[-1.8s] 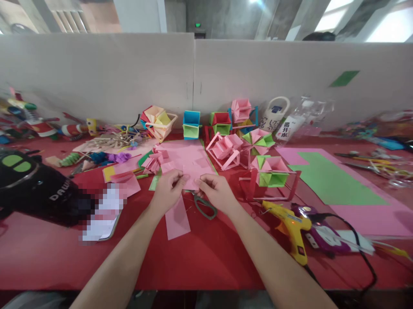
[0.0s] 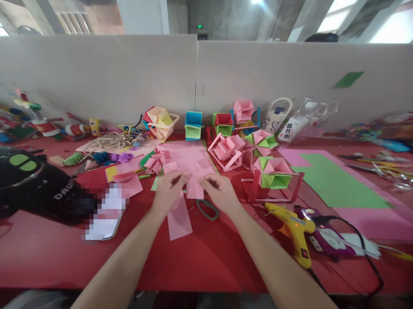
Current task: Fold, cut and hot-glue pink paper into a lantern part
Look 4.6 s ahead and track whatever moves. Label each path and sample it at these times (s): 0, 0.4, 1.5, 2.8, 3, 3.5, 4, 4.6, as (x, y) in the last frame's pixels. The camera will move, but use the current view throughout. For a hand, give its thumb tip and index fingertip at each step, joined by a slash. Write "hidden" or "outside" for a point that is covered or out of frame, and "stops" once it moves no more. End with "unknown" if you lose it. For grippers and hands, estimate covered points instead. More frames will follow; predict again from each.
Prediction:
left hand: (189, 176)/(190, 177) (200, 188)/(198, 171) (188, 178)/(186, 171) (181, 178)/(182, 173) (183, 179)/(182, 174) (183, 177)/(181, 174) (185, 180)/(186, 173) (186, 182)/(190, 173)
right hand: (198, 179)/(205, 190) (197, 180)/(200, 185) (205, 177)/(204, 179) (203, 178)/(207, 171) (204, 178)/(209, 173) (206, 176)/(210, 179) (208, 175)/(208, 179) (206, 177)/(212, 186)

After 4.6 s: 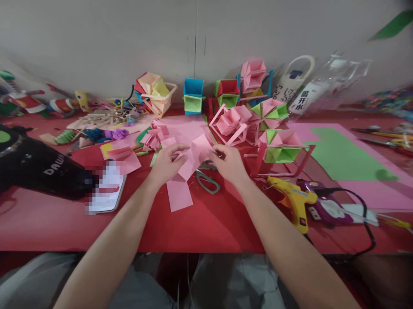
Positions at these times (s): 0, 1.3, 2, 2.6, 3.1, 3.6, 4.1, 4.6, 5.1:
pink paper strip with creases: (194, 157) (190, 160) (191, 157) (188, 160) (187, 161) (187, 161) (187, 160) (195, 164) (195, 164)
left hand: (186, 156)/(190, 148) (192, 158)/(191, 140) (186, 146)/(182, 143) (185, 146)/(182, 144) (185, 146)/(182, 144) (184, 145)/(181, 144) (183, 145)/(181, 140) (191, 150)/(188, 142) (192, 152)/(187, 144)
right hand: (207, 151)/(214, 160) (196, 164)/(195, 160) (199, 159)/(198, 156) (199, 161)/(204, 156) (201, 165)/(203, 158) (201, 164)/(207, 157) (198, 161)/(201, 150) unknown

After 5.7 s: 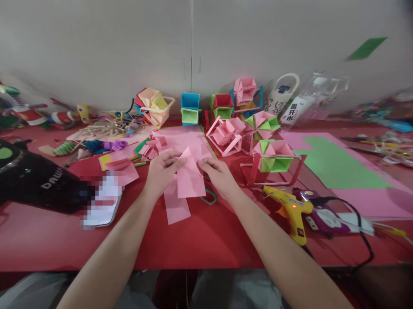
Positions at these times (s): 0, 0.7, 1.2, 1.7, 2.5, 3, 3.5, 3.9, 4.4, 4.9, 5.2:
pink paper strip with creases: (190, 174) (188, 172) (176, 168) (192, 174) (186, 170) (192, 166) (185, 163) (187, 166) (192, 174) (190, 160) (191, 156)
left hand: (186, 161)/(182, 155) (183, 160)/(180, 153) (169, 153)/(166, 149) (187, 162)/(184, 156) (179, 157)/(176, 153) (180, 160)/(178, 147) (185, 164)/(185, 152) (185, 165)/(188, 168) (186, 165)/(188, 160) (185, 164)/(177, 148) (187, 167)/(181, 148)
right hand: (198, 161)/(202, 171) (187, 171)/(193, 163) (196, 161)/(194, 163) (189, 168)/(192, 162) (189, 170)/(195, 160) (197, 165)/(197, 166) (202, 168)/(189, 167) (199, 169)/(191, 169) (208, 172)/(195, 175) (198, 176)/(188, 171) (197, 170)/(193, 172)

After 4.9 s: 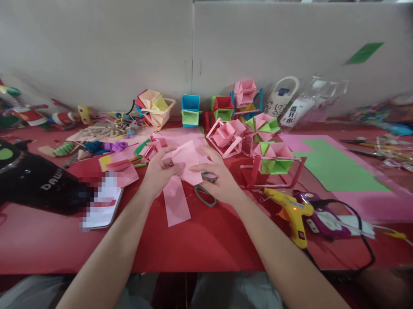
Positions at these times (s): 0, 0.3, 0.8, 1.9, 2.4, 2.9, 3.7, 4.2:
pink paper strip with creases: (190, 162) (191, 158) (193, 161) (192, 163) (192, 163) (192, 164) (188, 180) (189, 186)
left hand: (186, 166)/(178, 150) (188, 169)/(182, 150) (193, 173)/(192, 155) (196, 173)/(191, 157) (195, 171)/(191, 157) (195, 172)/(192, 160) (188, 175)/(188, 159) (191, 181)/(191, 177)
right hand: (199, 178)/(189, 173) (197, 172)/(194, 174) (200, 164)/(204, 165) (203, 162)/(204, 160) (203, 160)/(204, 169) (205, 160)/(204, 169) (196, 172)/(201, 181) (192, 176)/(198, 184)

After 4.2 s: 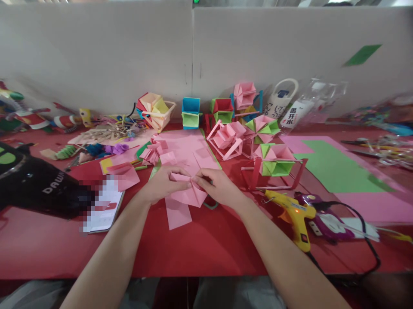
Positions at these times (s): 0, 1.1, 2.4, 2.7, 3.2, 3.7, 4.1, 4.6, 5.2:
pink paper strip with creases: (190, 189) (189, 181) (187, 170) (189, 170) (189, 170) (192, 173) (194, 175) (199, 176) (200, 176)
left hand: (192, 183)/(192, 179) (190, 174)/(186, 176) (184, 166)/(176, 168) (187, 169)/(179, 170) (185, 168)/(178, 170) (188, 171)/(178, 175) (190, 172)/(183, 175) (194, 175)/(191, 178) (195, 174)/(190, 179)
right hand: (193, 178)/(199, 187) (195, 171)/(197, 167) (202, 164)/(203, 174) (204, 164)/(204, 170) (207, 159)/(205, 168) (207, 160)/(203, 169) (205, 161)/(203, 166) (209, 158)/(209, 170) (209, 158)/(211, 171)

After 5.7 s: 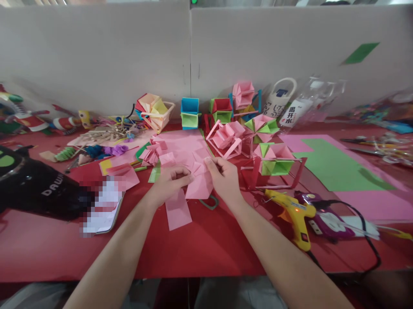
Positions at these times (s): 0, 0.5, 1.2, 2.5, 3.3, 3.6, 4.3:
pink paper strip with creases: (199, 179) (199, 182) (199, 180) (196, 176) (190, 180) stops
left hand: (195, 178)/(190, 182) (201, 179)/(190, 184) (195, 171)/(184, 183) (196, 169)/(189, 176) (187, 165)/(185, 173) (192, 167)/(186, 174) (195, 172)/(180, 182)
right hand: (207, 159)/(207, 170) (204, 162)/(207, 173) (205, 159)/(207, 170) (205, 161)/(201, 168) (195, 169)/(201, 179) stops

